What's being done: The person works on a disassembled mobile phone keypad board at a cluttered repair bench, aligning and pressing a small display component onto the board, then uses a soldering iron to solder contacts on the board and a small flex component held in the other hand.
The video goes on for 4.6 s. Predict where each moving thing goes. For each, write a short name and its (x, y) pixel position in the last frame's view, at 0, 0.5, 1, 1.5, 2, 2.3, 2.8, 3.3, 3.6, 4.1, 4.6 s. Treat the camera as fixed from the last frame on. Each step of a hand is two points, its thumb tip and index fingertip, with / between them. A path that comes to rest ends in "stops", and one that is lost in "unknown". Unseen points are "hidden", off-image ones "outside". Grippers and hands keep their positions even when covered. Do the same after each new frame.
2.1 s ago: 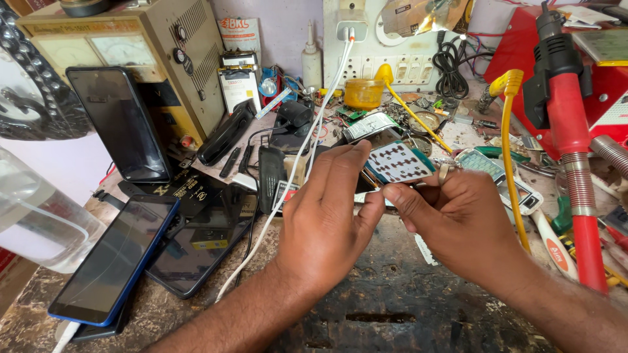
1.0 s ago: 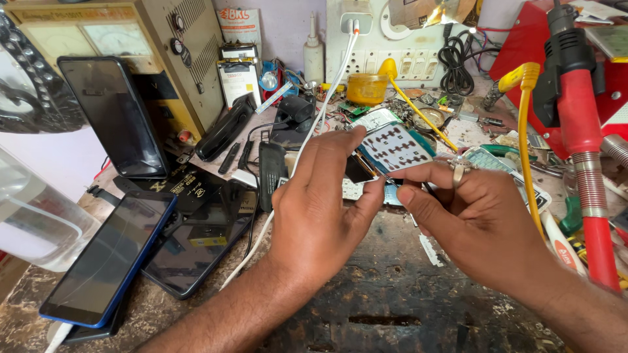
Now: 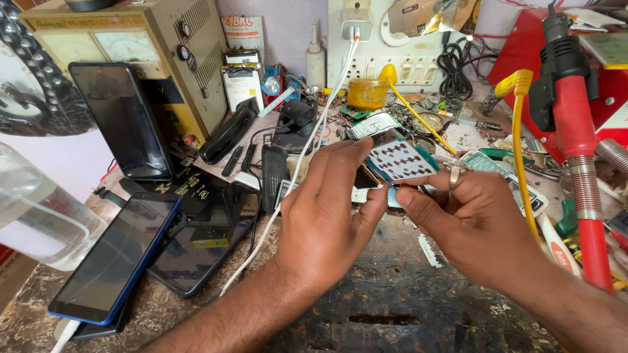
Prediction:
blue keypad circuit board with small display: (392, 163) (395, 165) (396, 166) (398, 167) (402, 169) (402, 170) (375, 148) (368, 198) (366, 202) (386, 239) (383, 237)
metal tweezers: hidden hidden hidden hidden hidden hidden (417, 182) (418, 245) (429, 254) (409, 268) (409, 268)
left hand: (379, 187)/(363, 139) (380, 190)/(368, 141) (384, 195)/(370, 142) (385, 196)/(371, 143) (384, 196)/(375, 143) (382, 194)/(375, 142) (367, 176)/(350, 125) (350, 223)/(350, 182) (352, 226)/(348, 171) (372, 246)/(369, 143) (374, 231)/(388, 149)
right hand: (402, 202)/(394, 199) (402, 198)/(396, 202) (399, 197)/(394, 201) (398, 196)/(399, 208) (397, 197)/(413, 227) (398, 199)/(405, 223) (403, 195)/(386, 182) (405, 265)/(396, 252) (412, 266)/(412, 256) (405, 261)/(378, 197) (400, 249)/(413, 229)

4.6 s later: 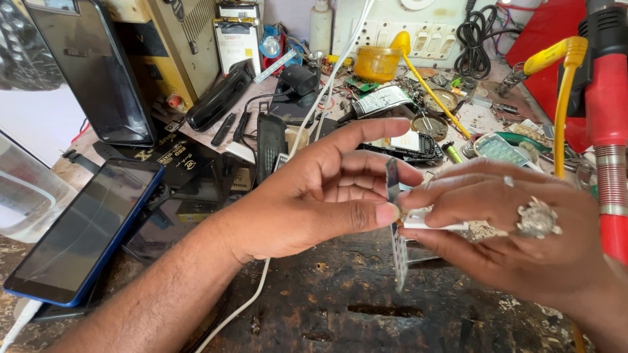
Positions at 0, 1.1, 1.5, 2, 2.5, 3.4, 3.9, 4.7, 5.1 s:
blue keypad circuit board with small display: (396, 226) (404, 219) (403, 219) (403, 219) (397, 208) (401, 208) (401, 208) (350, 221) (360, 233)
left hand: (388, 218)/(408, 124) (396, 182)/(417, 155) (393, 179)/(414, 152) (396, 182)/(418, 157) (390, 170)/(410, 145) (395, 172)/(414, 145) (391, 173)/(412, 143) (366, 158)/(388, 185) (387, 187)/(375, 172)
right hand: (414, 240)/(433, 219) (416, 209)/(456, 138) (414, 211)/(447, 132) (415, 213)/(444, 138) (412, 211)/(446, 123) (411, 206)/(433, 146) (414, 202)/(459, 125) (388, 239)/(377, 191) (387, 257)/(386, 224)

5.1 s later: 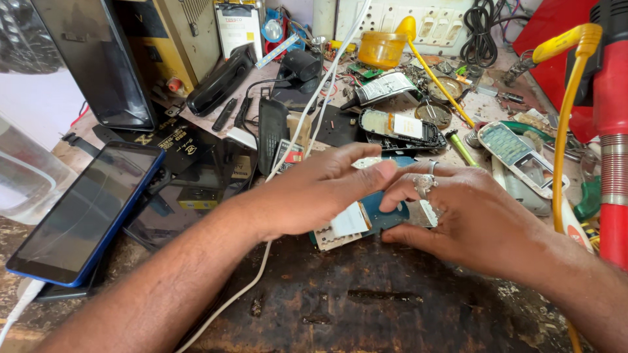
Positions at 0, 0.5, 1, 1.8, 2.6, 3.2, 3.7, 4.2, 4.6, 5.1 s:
left hand: (388, 172)/(376, 159) (356, 241)/(355, 198) (351, 245)/(357, 221) (348, 248)/(353, 218) (368, 250)/(368, 187) (321, 114)/(306, 125) (342, 129)/(344, 100) (341, 146)/(348, 109) (344, 149)/(350, 115) (409, 125)/(413, 105)
right hand: (387, 242)/(386, 210) (384, 243)/(384, 209) (387, 244)/(382, 217) (497, 128)/(471, 133) (509, 99)/(528, 95) (475, 133)/(475, 126) (444, 82)/(440, 75) (457, 120)/(457, 113) (450, 183)/(452, 168) (451, 183)/(447, 180)

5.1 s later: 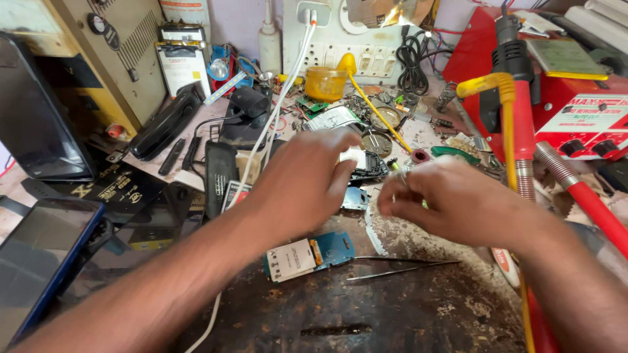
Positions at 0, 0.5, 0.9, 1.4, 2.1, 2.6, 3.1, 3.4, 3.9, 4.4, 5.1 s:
blue keypad circuit board with small display: (311, 255) (311, 255) (311, 255) (311, 255) (311, 255) (318, 251) (322, 251) (323, 250) (316, 250) (318, 249) (314, 253)
left hand: (348, 166)/(351, 147) (348, 140)/(377, 117) (361, 152)/(391, 114) (359, 140)/(396, 120) (350, 136)/(342, 123) (301, 284)/(296, 214) (297, 278)/(291, 205) (297, 278)/(290, 207) (295, 281)/(286, 209) stops
right hand: (390, 215)/(388, 211) (407, 157)/(402, 154) (397, 153)/(375, 138) (393, 155)/(367, 146) (415, 145)/(398, 127) (389, 193)/(360, 193) (352, 242)/(318, 237) (357, 255)/(313, 240) (350, 283)/(314, 261) (362, 294)/(320, 262) (349, 286)/(304, 244)

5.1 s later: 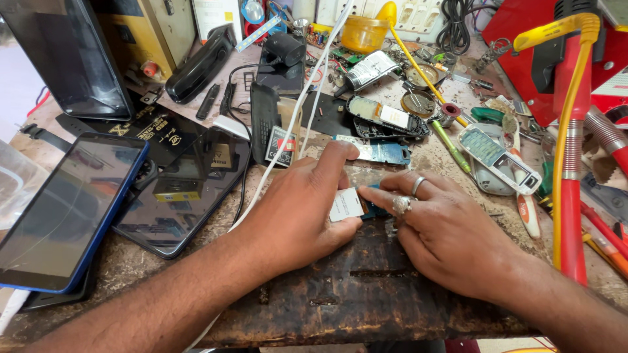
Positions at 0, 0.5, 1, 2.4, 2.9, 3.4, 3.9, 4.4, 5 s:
blue keypad circuit board with small display: (355, 203) (356, 203) (369, 200) (372, 209) (372, 205) (369, 202) (370, 200) (369, 190) (370, 185)
yellow soldering iron: (535, 36) (535, 36) (535, 36) (582, 131) (546, 142) (540, 143) (563, 140) (524, 281) (486, 264)
left hand: (354, 223)/(351, 154) (353, 226)/(348, 161) (360, 223)/(351, 185) (387, 219)/(367, 171) (365, 214)/(357, 177) (365, 214)/(357, 171) (362, 208)/(354, 172) (362, 195)/(358, 158) (358, 191)/(360, 154)
right hand: (405, 227)/(362, 187) (416, 243)/(388, 212) (481, 78)/(566, 54) (578, 122)/(580, 122) (532, 143)/(554, 128) (526, 144)/(544, 127) (559, 146)/(576, 134) (529, 271)/(535, 260) (502, 265)/(511, 252)

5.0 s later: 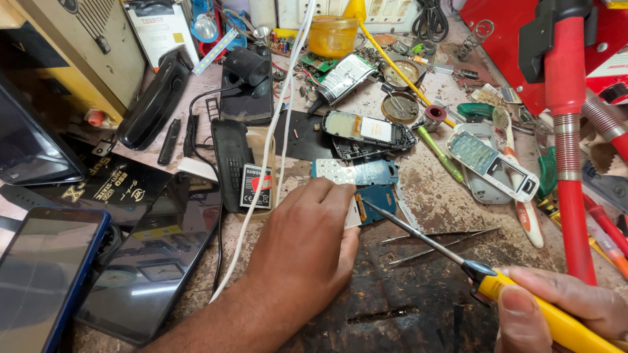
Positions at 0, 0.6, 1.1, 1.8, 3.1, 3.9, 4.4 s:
yellow soldering iron: (494, 284) (491, 282) (497, 281) (487, 282) (484, 291) (492, 309) (486, 281)
right hand: (511, 288)/(519, 270) (512, 287)/(534, 289) (520, 281)/(529, 271) (509, 292)/(529, 286) (503, 293)/(527, 304) (510, 317)/(518, 308) (507, 286)/(525, 293)

